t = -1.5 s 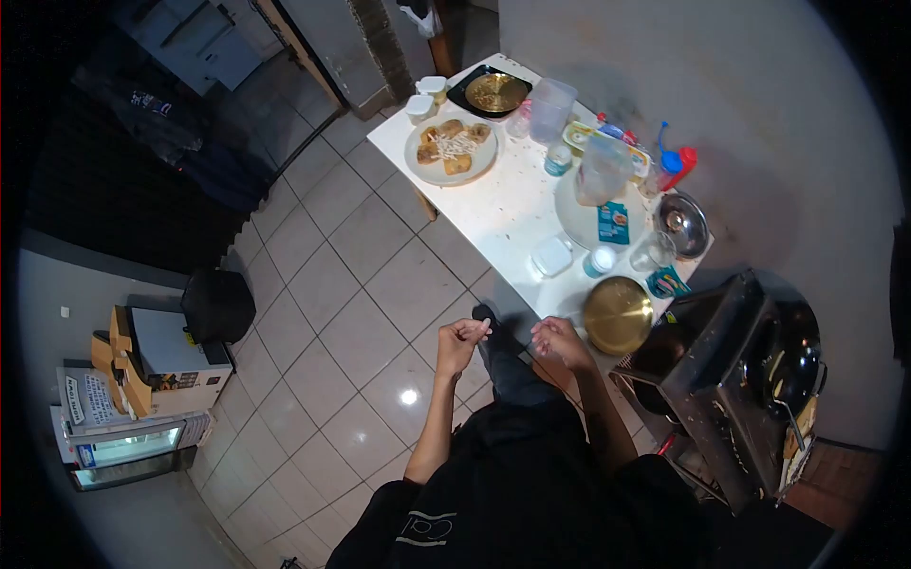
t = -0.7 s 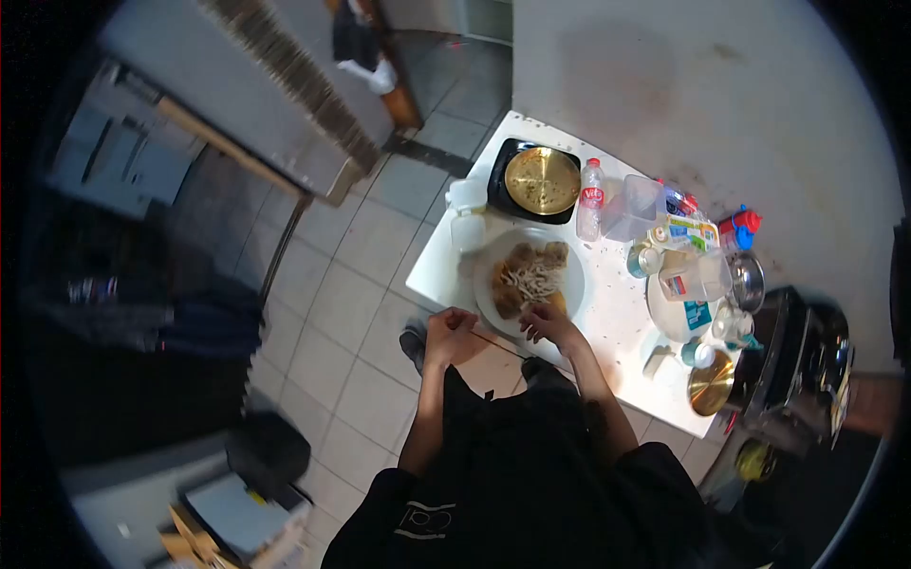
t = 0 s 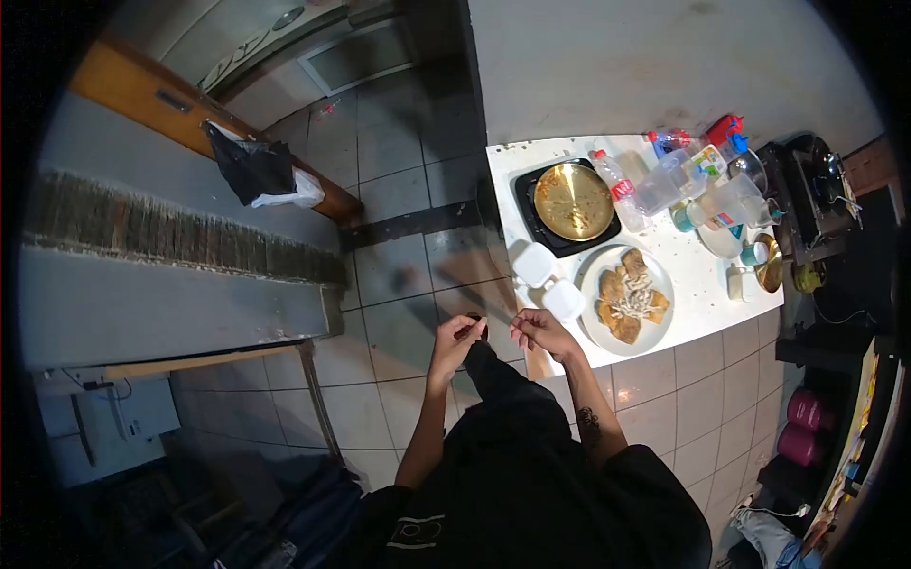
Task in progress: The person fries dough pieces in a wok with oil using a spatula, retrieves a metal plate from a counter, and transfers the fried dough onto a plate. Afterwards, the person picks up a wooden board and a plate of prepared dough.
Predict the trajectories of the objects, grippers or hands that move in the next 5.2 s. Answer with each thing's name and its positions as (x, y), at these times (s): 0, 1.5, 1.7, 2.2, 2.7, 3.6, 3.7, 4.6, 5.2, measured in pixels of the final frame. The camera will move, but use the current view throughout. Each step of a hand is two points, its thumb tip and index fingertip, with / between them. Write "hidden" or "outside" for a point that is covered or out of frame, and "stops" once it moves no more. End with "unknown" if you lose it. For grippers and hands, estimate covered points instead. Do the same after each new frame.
silver metal plate: hidden (287, 19) (287, 19) (287, 19) (285, 17) (251, 9) (256, 6) outside outside
left hand: (481, 317)/(479, 326) (307, 56)/(312, 59) (292, 42)/(296, 44) (277, 37)/(283, 38) (262, 39)/(267, 40) (249, 43)/(254, 43) (249, 40)/(254, 40) (279, 16)/(283, 18) outside/(315, 3)
right hand: (516, 319)/(513, 327) (340, 47)/(339, 51) (325, 22)/(324, 25) (298, 19)/(301, 22) (295, 12)/(296, 14) (265, 6)/(264, 5) (269, 2)/(268, 1) outside outside

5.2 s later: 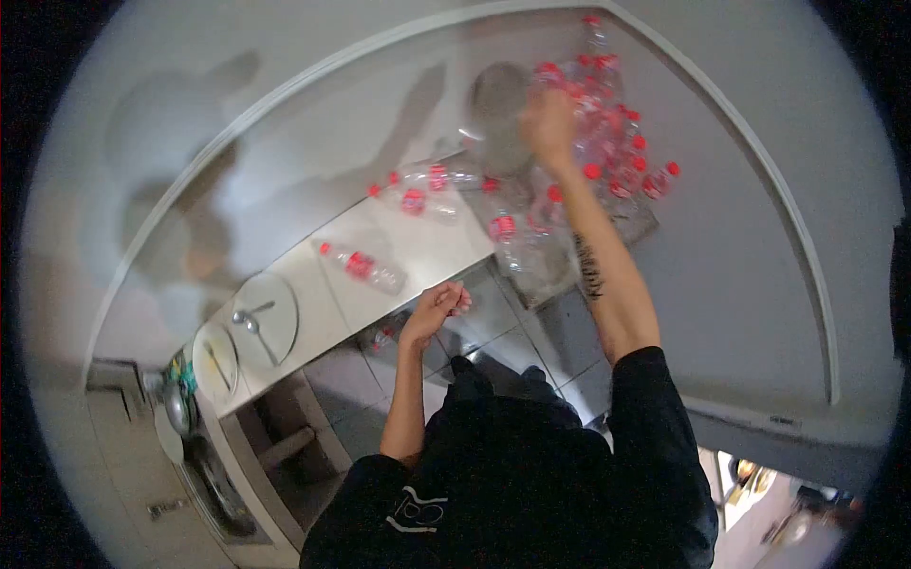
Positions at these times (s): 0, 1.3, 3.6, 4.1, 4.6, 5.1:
silver metal plate: (503, 118) (741, 403) outside (808, 528) (837, 462) (857, 409)
left hand: (458, 284)/(465, 295) (648, 397)/(630, 402) (766, 539)/(763, 540) (802, 500)/(800, 499) (828, 450)/(827, 450) (848, 399)/(846, 398)
right hand: (526, 98)/(535, 94) (754, 406)/(748, 411) outside (805, 529)/(804, 526) (835, 458)/(832, 460) (850, 412)/(849, 413)

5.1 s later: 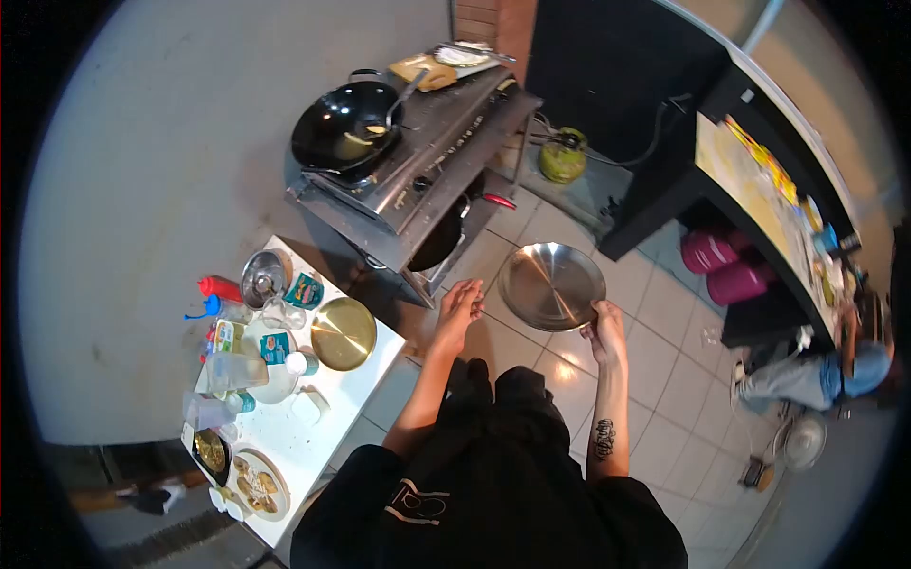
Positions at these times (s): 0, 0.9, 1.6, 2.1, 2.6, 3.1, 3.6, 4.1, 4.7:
silver metal plate: (551, 286) (399, 307) (369, 303) (363, 324) (359, 334) (350, 340) stops
empty gold metal plate: (343, 333) (343, 333) (346, 360) (291, 441) (286, 436) stops
slotted metal spatula: (397, 104) (397, 104) (397, 104) (397, 104) (397, 104) (397, 104) (397, 104) (396, 109) (380, 115)
short fried dough piece: (377, 129) (377, 129) (377, 129) (377, 129) (377, 129) (377, 129) (377, 129) (377, 127) (356, 134)
left hand: (475, 280)/(479, 281) (377, 365)/(381, 368) (358, 387)/(363, 393) (315, 472)/(321, 473) (305, 461)/(308, 462) (304, 458)/(309, 459) (344, 311)/(356, 313) (336, 179)/(341, 181) (363, 320)/(365, 327)
right hand: (594, 296)/(587, 302) (425, 285)/(423, 289) (399, 288)/(402, 293) (389, 305)/(393, 309) (384, 315)/(388, 321) (378, 322)/(384, 324) (401, 212)/(401, 216) (410, 82)/(415, 81) (395, 75)/(396, 82)

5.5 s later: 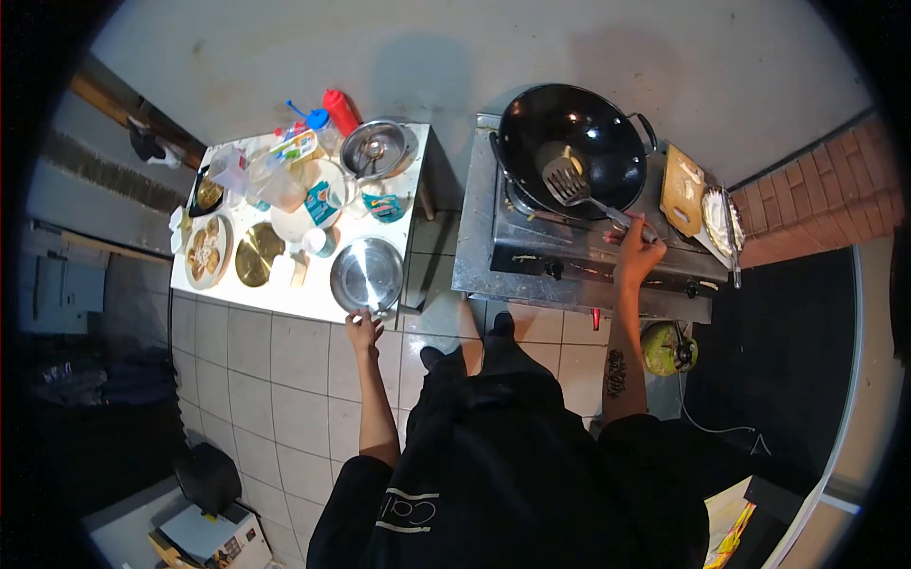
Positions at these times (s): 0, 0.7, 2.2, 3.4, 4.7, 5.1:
slotted metal spatula: (598, 203) (609, 168) (584, 200) stops
short fried dough piece: (576, 166) (573, 163) (556, 193) (572, 174) (554, 191) (552, 195)
left hand: (366, 304)/(358, 306) (367, 305)/(357, 310) (480, 153)/(475, 150) (492, 144)/(483, 150) stops
right hand: (642, 209)/(629, 210) (633, 148)/(634, 163) (623, 210)/(618, 208) (624, 198)/(622, 195) stops

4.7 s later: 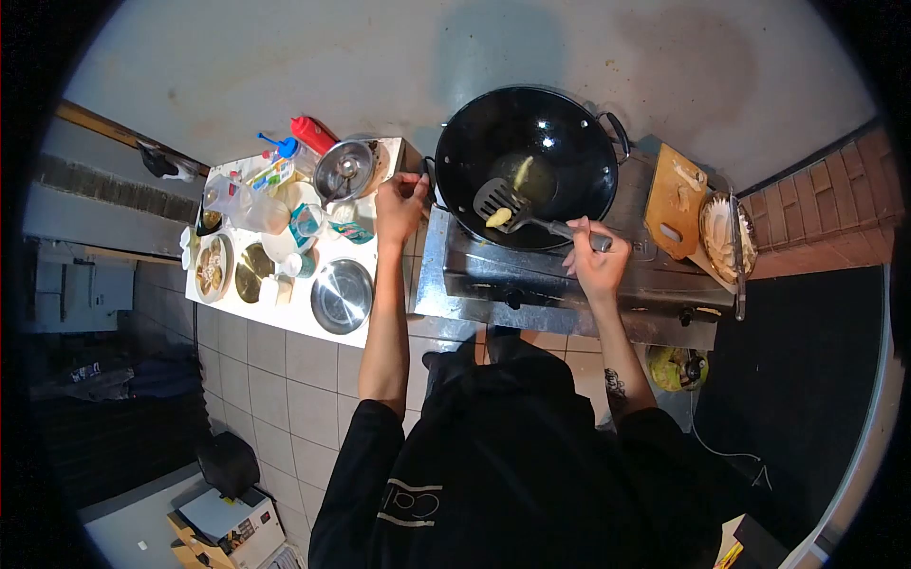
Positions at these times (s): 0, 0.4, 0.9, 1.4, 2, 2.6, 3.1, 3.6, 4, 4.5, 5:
slotted metal spatula: (538, 222) (534, 225) (536, 225) (534, 228) (484, 234) (345, 295) (337, 296) (475, 244) (579, 193) (541, 170) (563, 167)
short fried dough piece: (498, 218) (495, 223) (492, 223) (501, 220) (462, 227) (346, 292) (349, 317) stops
long fried dough strip: (522, 172) (522, 172) (522, 172) (522, 172) (522, 172) (522, 172) (522, 172) (522, 172) (522, 172) (498, 172) (500, 165)
left hand: (427, 174)/(420, 177) (427, 179)/(418, 176) (430, 181)/(419, 175) (401, 198)/(401, 192) (334, 302)/(332, 298) (335, 334)/(331, 333) (329, 335)/(328, 333) (296, 285)/(300, 282) (396, 191)/(396, 184) (416, 179)/(412, 185) (417, 179)/(413, 184)
right hand: (580, 217)/(569, 225) (578, 226)/(568, 231) (589, 211)/(574, 223) (586, 219)/(572, 228) (552, 201)/(540, 217) (360, 282)/(362, 288) (350, 297)/(350, 292) (558, 266)/(542, 264) (624, 176)/(618, 185) (562, 151)/(569, 171) (585, 158)/(589, 166)

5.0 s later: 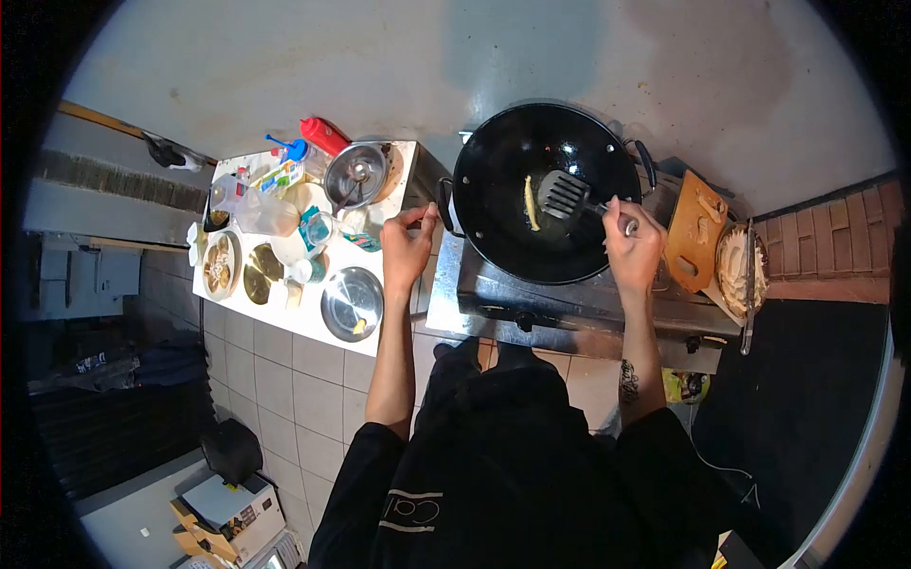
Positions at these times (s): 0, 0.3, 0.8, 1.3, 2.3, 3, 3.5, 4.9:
slotted metal spatula: (589, 206) (590, 206) (589, 210) (566, 206) (565, 237) (563, 246) (559, 247) (570, 256)
long fried dough strip: (530, 203) (530, 203) (530, 203) (518, 199) (498, 232) (500, 238) (496, 230) (516, 229)
right hand: (612, 199)/(616, 207) (618, 191)/(618, 206) (613, 191)/(615, 204) (598, 186)/(601, 207) (622, 220)/(607, 229) (614, 254)/(601, 254) (614, 245)/(597, 249) (627, 269)/(611, 268)

